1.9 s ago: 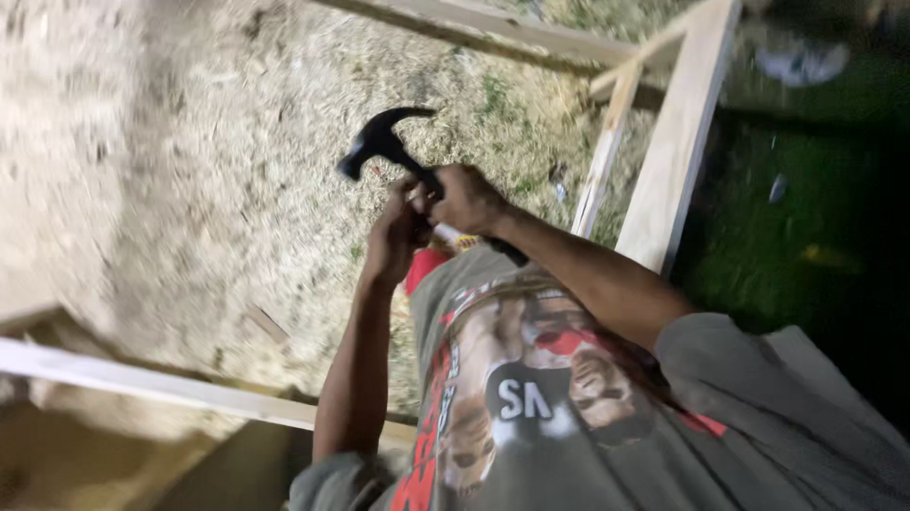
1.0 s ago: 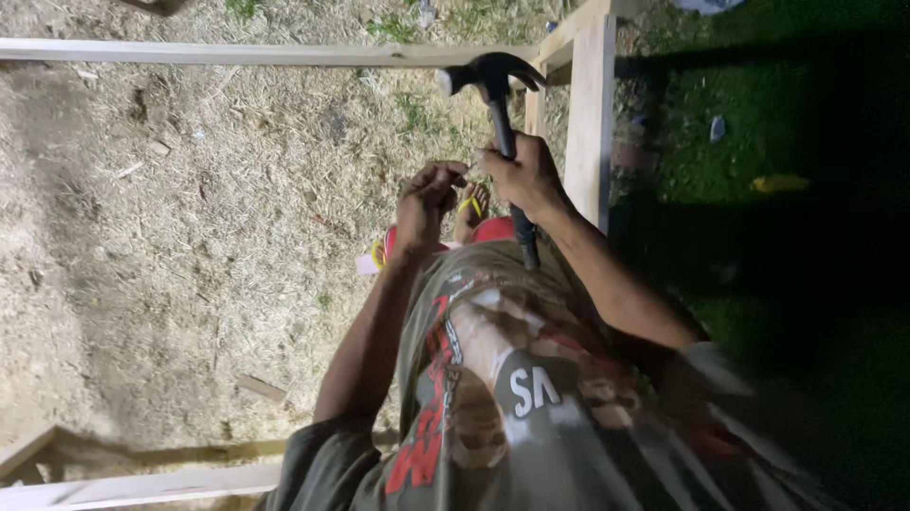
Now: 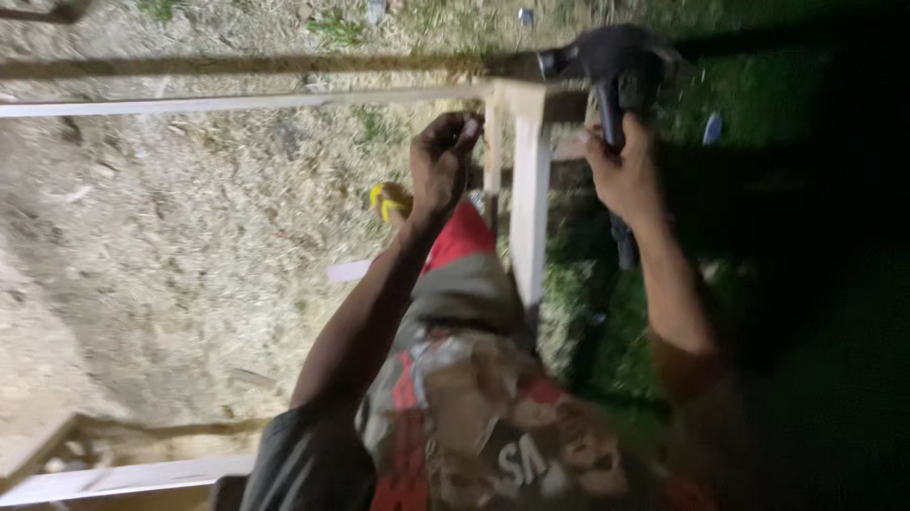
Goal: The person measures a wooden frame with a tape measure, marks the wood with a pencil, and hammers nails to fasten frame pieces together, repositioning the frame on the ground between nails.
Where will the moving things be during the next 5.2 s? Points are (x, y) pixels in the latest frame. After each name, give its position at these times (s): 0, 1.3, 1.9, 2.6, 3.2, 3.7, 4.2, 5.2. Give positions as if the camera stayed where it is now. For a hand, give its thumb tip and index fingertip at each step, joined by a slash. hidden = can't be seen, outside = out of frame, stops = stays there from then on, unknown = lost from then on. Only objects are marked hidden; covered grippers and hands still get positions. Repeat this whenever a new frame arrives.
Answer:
black claw hammer: (610, 111) (555, 66) (565, 78) (588, 90) (562, 84) (552, 58) (556, 53) (552, 20)
left hand: (473, 129)/(477, 123) (514, 103)/(513, 104) (497, 113)/(496, 110) (507, 109)/(507, 106) (508, 108)/(506, 110) (497, 120)/(501, 116) (502, 126)/(505, 122) (502, 124)/(505, 124)
right hand: (584, 138)/(594, 131) (560, 86)/(571, 73) (569, 107)/(584, 83) (583, 114)/(602, 98) (576, 106)/(582, 90) (568, 82)/(576, 65) (571, 78)/(576, 65) (583, 55)/(587, 24)

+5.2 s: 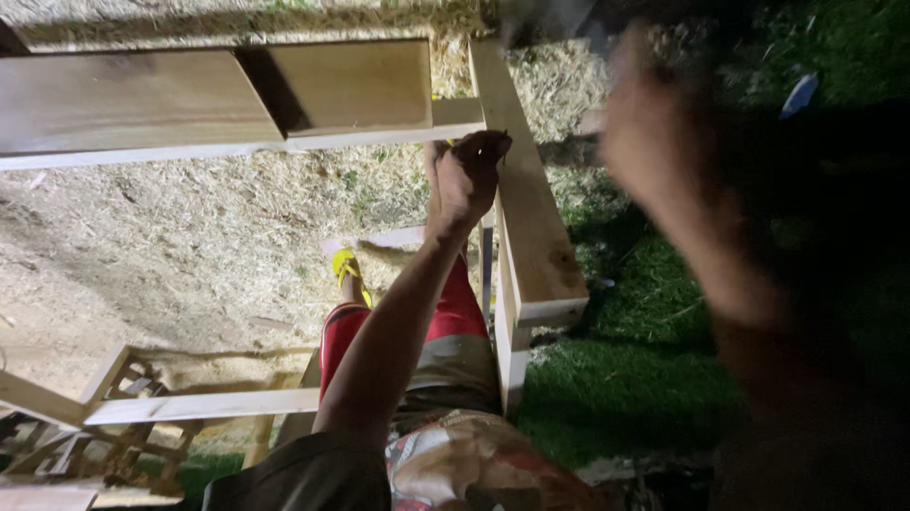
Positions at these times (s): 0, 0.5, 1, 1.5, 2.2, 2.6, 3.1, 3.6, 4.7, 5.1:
black claw hammer: (576, 26) (544, 99) (548, 102) (563, 22) (544, 117) (540, 119) (541, 120) (547, 77) (585, 52) (569, 62)
small metal nail: hidden hidden hidden hidden hidden hidden hidden hidden (491, 100) (500, 116)
left hand: (498, 147)/(504, 142) (501, 145)/(506, 144) (500, 145)/(507, 144) (499, 148)/(505, 148) (497, 151)/(506, 152) (485, 150)/(484, 144) (420, 156)/(427, 153) (405, 165)/(406, 162) (479, 90)/(498, 87) (498, 114)/(503, 114)
right hand: (619, 92)/(634, 39) (610, 124)/(607, 57) (604, 132)/(593, 91) (608, 97)/(607, 85) (590, 125)/(585, 96) (605, 104)/(606, 54) (595, 145)/(584, 98) (604, 99)/(611, 47) (604, 113)/(621, 49) (594, 109)/(603, 70)

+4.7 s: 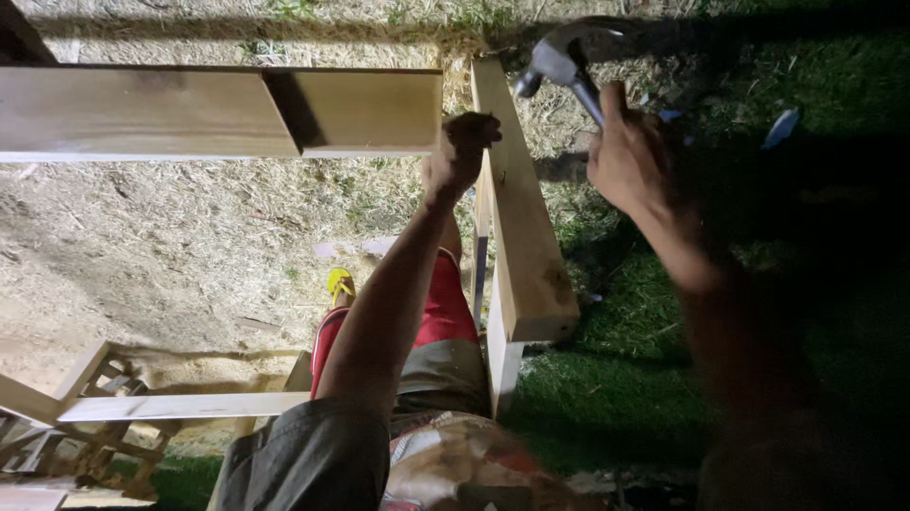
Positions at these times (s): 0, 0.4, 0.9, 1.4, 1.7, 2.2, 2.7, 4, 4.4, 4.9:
black claw hammer: (582, 88) (566, 95) (569, 58) (554, 63) (541, 100) (548, 22) hidden (537, 114) (537, 116) (542, 82)
small metal nail: (492, 125) (499, 139) (498, 137) (499, 138) (501, 138) (500, 142) (499, 150) hidden hidden hidden
left hand: (481, 115)/(499, 112) (498, 137)/(503, 137) (498, 140)/(501, 137) (498, 141)/(499, 139) (500, 140)/(503, 137) (501, 140)/(502, 144) (494, 149)/(496, 143) (490, 180)/(492, 170) (492, 176)/(495, 164) (491, 169)/(495, 159)
right hand: (597, 144)/(614, 88) (587, 140)/(597, 105) (595, 102)/(603, 64) (590, 99)/(591, 52) (580, 118)/(580, 90) (595, 73)/(594, 48) (596, 55)/(599, 21) (590, 78)/(596, 53) (582, 109)/(576, 68) (583, 114)/(583, 70)

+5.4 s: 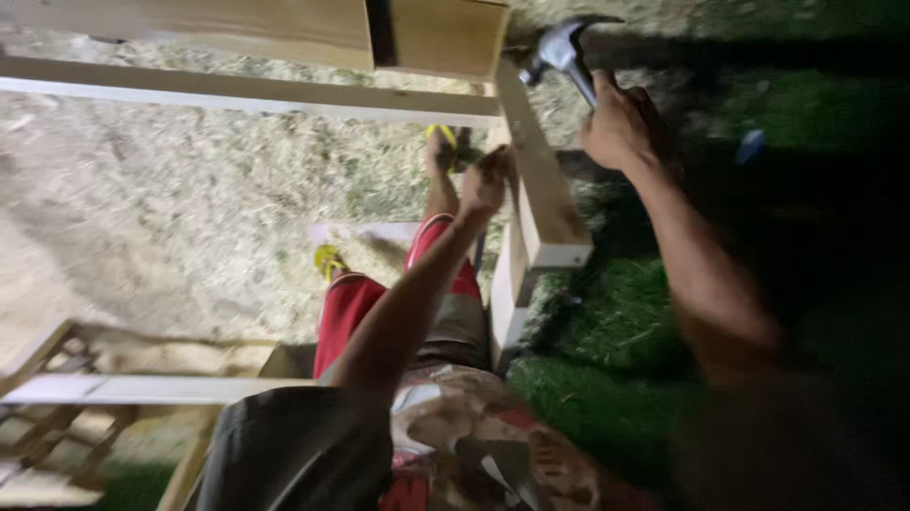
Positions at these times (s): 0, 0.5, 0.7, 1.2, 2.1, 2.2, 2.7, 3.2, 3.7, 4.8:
black claw hammer: (580, 80) (372, 202) (174, 278) outside outside outside outside outside outside outside
left hand: (505, 146)/(510, 142) (349, 160)/(368, 146) (204, 220)/(222, 193) (91, 393)/(90, 375) outside outside outside outside outside outside
right hand: (587, 125)/(597, 99) (372, 234)/(388, 215) (183, 306)/(195, 284) outside outside outside outside outside outside outside

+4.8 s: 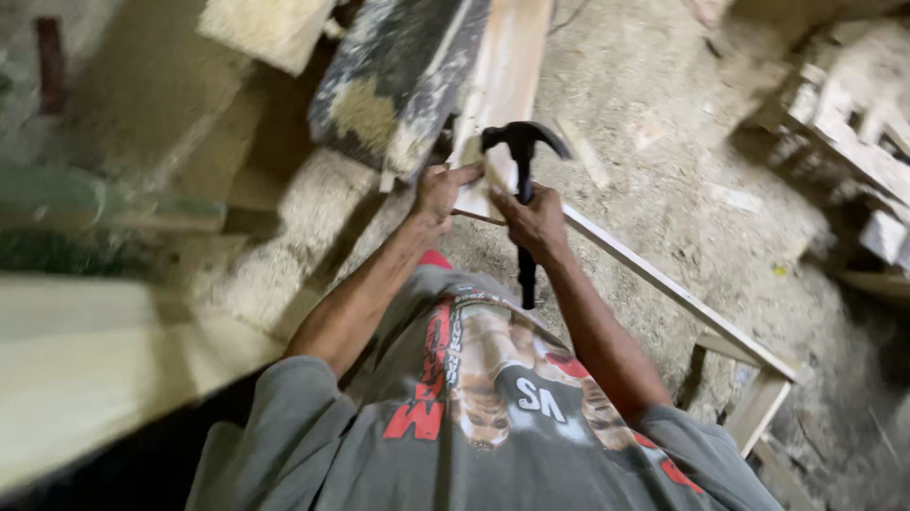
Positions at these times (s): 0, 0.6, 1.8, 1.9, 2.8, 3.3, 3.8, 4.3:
black claw hammer: (525, 192) (495, 255) (481, 242) (486, 242) (646, 131) (671, 138) (606, 145) (597, 154)
long wooden plank: (509, 71) (487, 113) (480, 111) (483, 117) (618, 51) (641, 55) (559, 61) (537, 83)
left hand: (481, 166)/(484, 171) (454, 215)/(453, 221) (446, 200)/(452, 201) (445, 197)/(456, 199) (504, 49)/(571, 54) (523, 50)/(591, 65) (479, 84)/(515, 96) (480, 144)/(519, 141)
right hand: (496, 190)/(502, 204) (460, 258)/(473, 248) (445, 247)/(460, 232) (447, 248)/(464, 225) (621, 117)/(610, 132) (650, 127)/(628, 132) (561, 121)/(570, 144) (545, 159)/(559, 127)

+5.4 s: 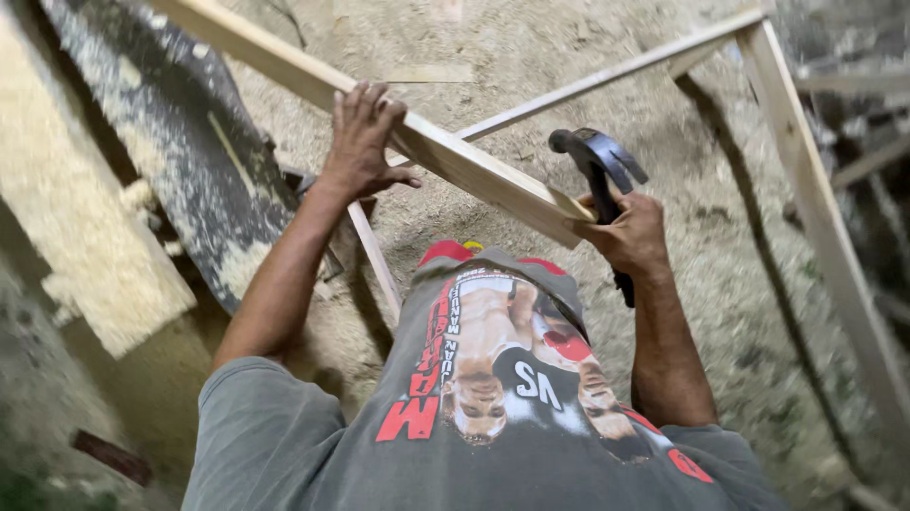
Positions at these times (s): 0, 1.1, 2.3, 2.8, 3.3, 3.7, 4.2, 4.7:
black claw hammer: (603, 199) (666, 430) outside outside outside outside outside outside
long wooden plank: (334, 91) (627, 406) outside outside outside outside outside outside
left hand: (418, 190)/(400, 107) (640, 396)/(607, 361) outside outside outside outside outside outside
right hand: (569, 226)/(581, 206) (658, 421)/(715, 430) outside outside outside outside outside outside

